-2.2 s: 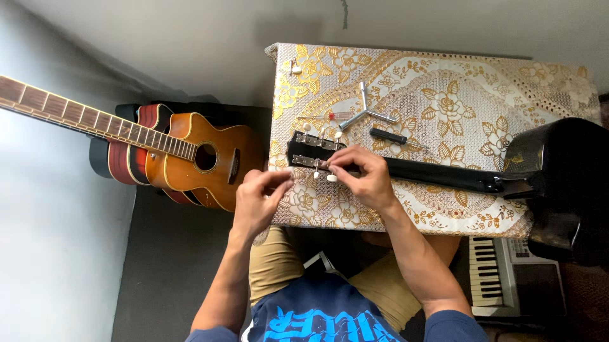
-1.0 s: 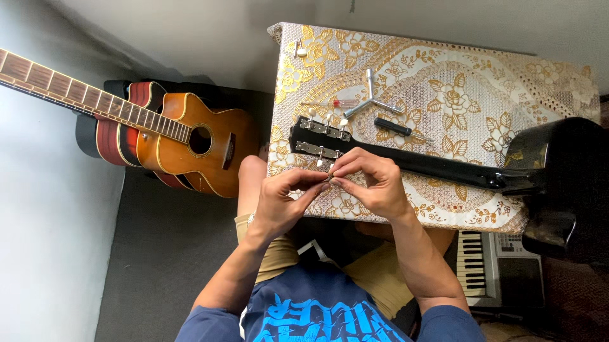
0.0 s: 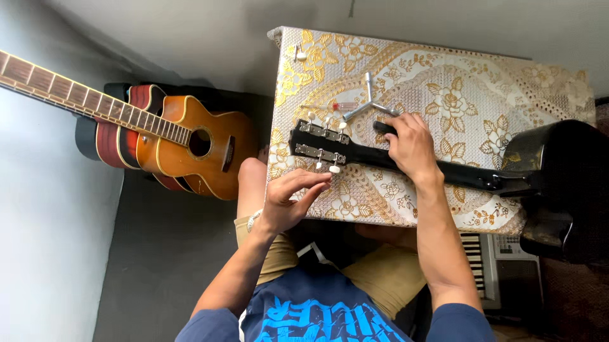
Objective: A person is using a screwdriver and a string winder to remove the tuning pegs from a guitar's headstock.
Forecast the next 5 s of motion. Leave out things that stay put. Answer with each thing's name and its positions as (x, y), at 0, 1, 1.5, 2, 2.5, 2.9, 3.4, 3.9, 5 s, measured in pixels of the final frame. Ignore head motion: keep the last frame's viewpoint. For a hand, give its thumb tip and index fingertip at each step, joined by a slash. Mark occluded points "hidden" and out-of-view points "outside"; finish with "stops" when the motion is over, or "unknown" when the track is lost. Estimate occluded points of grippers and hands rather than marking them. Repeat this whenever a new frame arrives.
black-handled screwdriver: (388, 130) (381, 157) (376, 157) (373, 164) (368, 174) (370, 175) (369, 180) (368, 179) (365, 177)
small metal tuner gear and post: (329, 181) (329, 183) (328, 184) (326, 183) (324, 183) (323, 180) (321, 179) (317, 177) (313, 174)
left hand: (327, 183)/(332, 177) (330, 190)/(332, 181) (328, 191)/(332, 182) (329, 190)/(330, 176) (324, 185)/(326, 181) (321, 180)/(324, 179) (318, 176)/(322, 179) (311, 174)/(319, 182) (312, 170)/(307, 169)
right hand: (386, 138)/(387, 124) (394, 159)/(404, 142) (386, 159)/(395, 140) (380, 168)/(416, 126) (383, 174)/(393, 154) (380, 181)/(376, 166) (390, 172)/(378, 169) (375, 188)/(380, 163) (379, 180)/(374, 171)

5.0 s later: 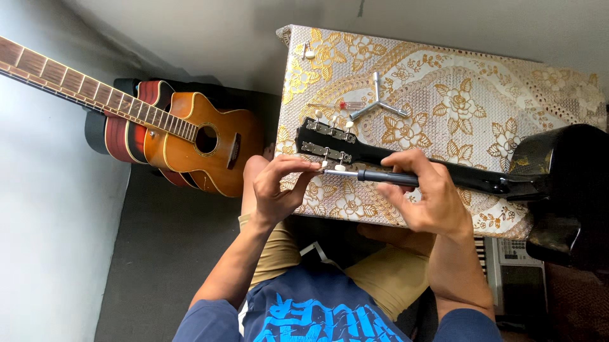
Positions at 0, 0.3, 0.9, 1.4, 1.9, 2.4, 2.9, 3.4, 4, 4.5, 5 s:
black-handled screwdriver: (372, 176) (372, 177) (372, 174) (370, 175) (371, 176) (371, 178) (369, 168) (369, 171) (437, 144) (345, 190) (336, 185)
small metal tuner gear and post: (321, 171) (320, 173) (322, 170) (320, 169) (319, 171) (321, 172) (323, 159) (323, 163) (314, 103) (309, 68) (306, 67)
left hand: (320, 167)/(314, 166) (319, 167)/(315, 168) (321, 165)/(317, 167) (319, 163)/(316, 167) (319, 165)/(316, 168) (321, 166)/(318, 170) (313, 155)/(329, 156) (317, 159)/(328, 162) (302, 88)/(296, 84) (314, 73)/(306, 75) (311, 76)/(303, 74)
right hand: (386, 179)/(381, 170) (385, 175)/(383, 172) (384, 183)/(383, 167) (381, 183)/(382, 169) (385, 184)/(387, 167) (388, 184)/(389, 174) (381, 175)/(378, 163) (384, 177)/(382, 168) (432, 154)/(444, 146) (333, 174)/(334, 167) (322, 168)/(324, 163)

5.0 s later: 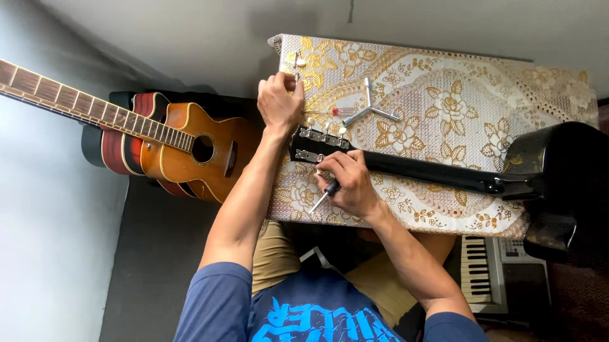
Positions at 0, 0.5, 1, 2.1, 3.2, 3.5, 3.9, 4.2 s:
black-handled screwdriver: (329, 192) (323, 196) (338, 118) (338, 72) (363, 158) (360, 158) (365, 157) (370, 154)
tuning peg with white button: (319, 169) (321, 160) hidden (303, 77) stops
left hand: (302, 84)/(294, 82) (297, 84)/(292, 84) (297, 78)/(292, 82) (292, 78)/(290, 81) (332, 161)/(319, 149) (338, 156)/(332, 153) stops
right hand: (315, 175)/(317, 170) (324, 174)/(314, 166) (329, 101)/(326, 99) (344, 84)/(346, 79) (403, 120)/(392, 157) (396, 121)/(386, 156) (389, 126)/(372, 150) (392, 125)/(366, 154)

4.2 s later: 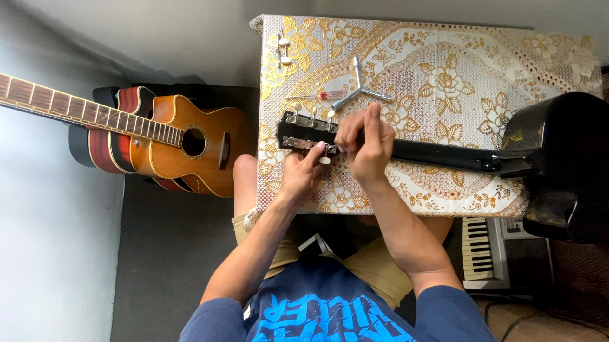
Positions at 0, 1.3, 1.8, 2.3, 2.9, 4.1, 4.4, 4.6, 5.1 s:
black-handled screwdriver: (356, 141) (348, 147) (349, 154) stops
left hand: (324, 145)/(324, 144) (320, 148)/(321, 150) (328, 145)/(326, 156) (331, 145)/(328, 162) (329, 145)/(322, 173) (330, 149)/(325, 169) stops
right hand: (378, 109)/(353, 141) (363, 141)/(354, 128) (342, 149)/(356, 142) (345, 151)/(351, 143) (353, 155)/(369, 141) (356, 151)/(367, 141) (356, 153)/(373, 144) (365, 152)/(369, 144) (359, 154)/(369, 146)

